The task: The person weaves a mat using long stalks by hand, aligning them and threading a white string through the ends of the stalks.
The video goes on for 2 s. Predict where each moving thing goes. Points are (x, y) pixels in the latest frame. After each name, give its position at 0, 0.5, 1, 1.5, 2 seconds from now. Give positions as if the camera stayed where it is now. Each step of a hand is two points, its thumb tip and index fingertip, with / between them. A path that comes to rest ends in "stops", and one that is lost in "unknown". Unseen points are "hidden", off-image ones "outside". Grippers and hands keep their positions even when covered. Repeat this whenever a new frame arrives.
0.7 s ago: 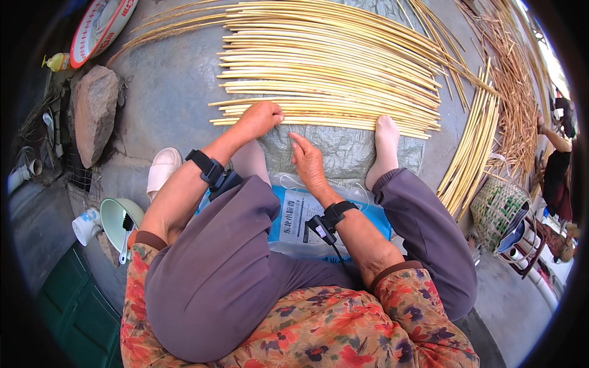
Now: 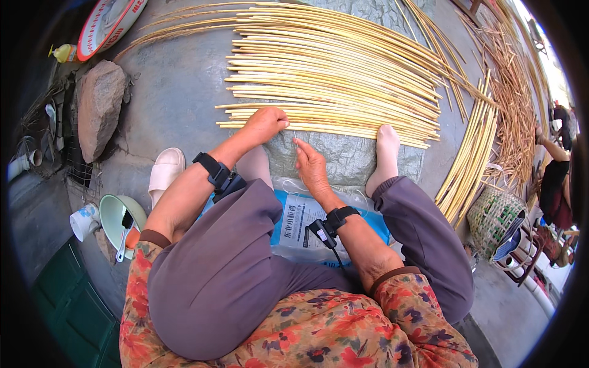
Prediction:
thin white string: (291, 133) (282, 137) (282, 137) (280, 141) (283, 135)
left hand: (286, 124)/(284, 122) (279, 126)/(279, 123) (277, 127)/(276, 125) (274, 136)/(273, 131) (273, 131)/(274, 128)

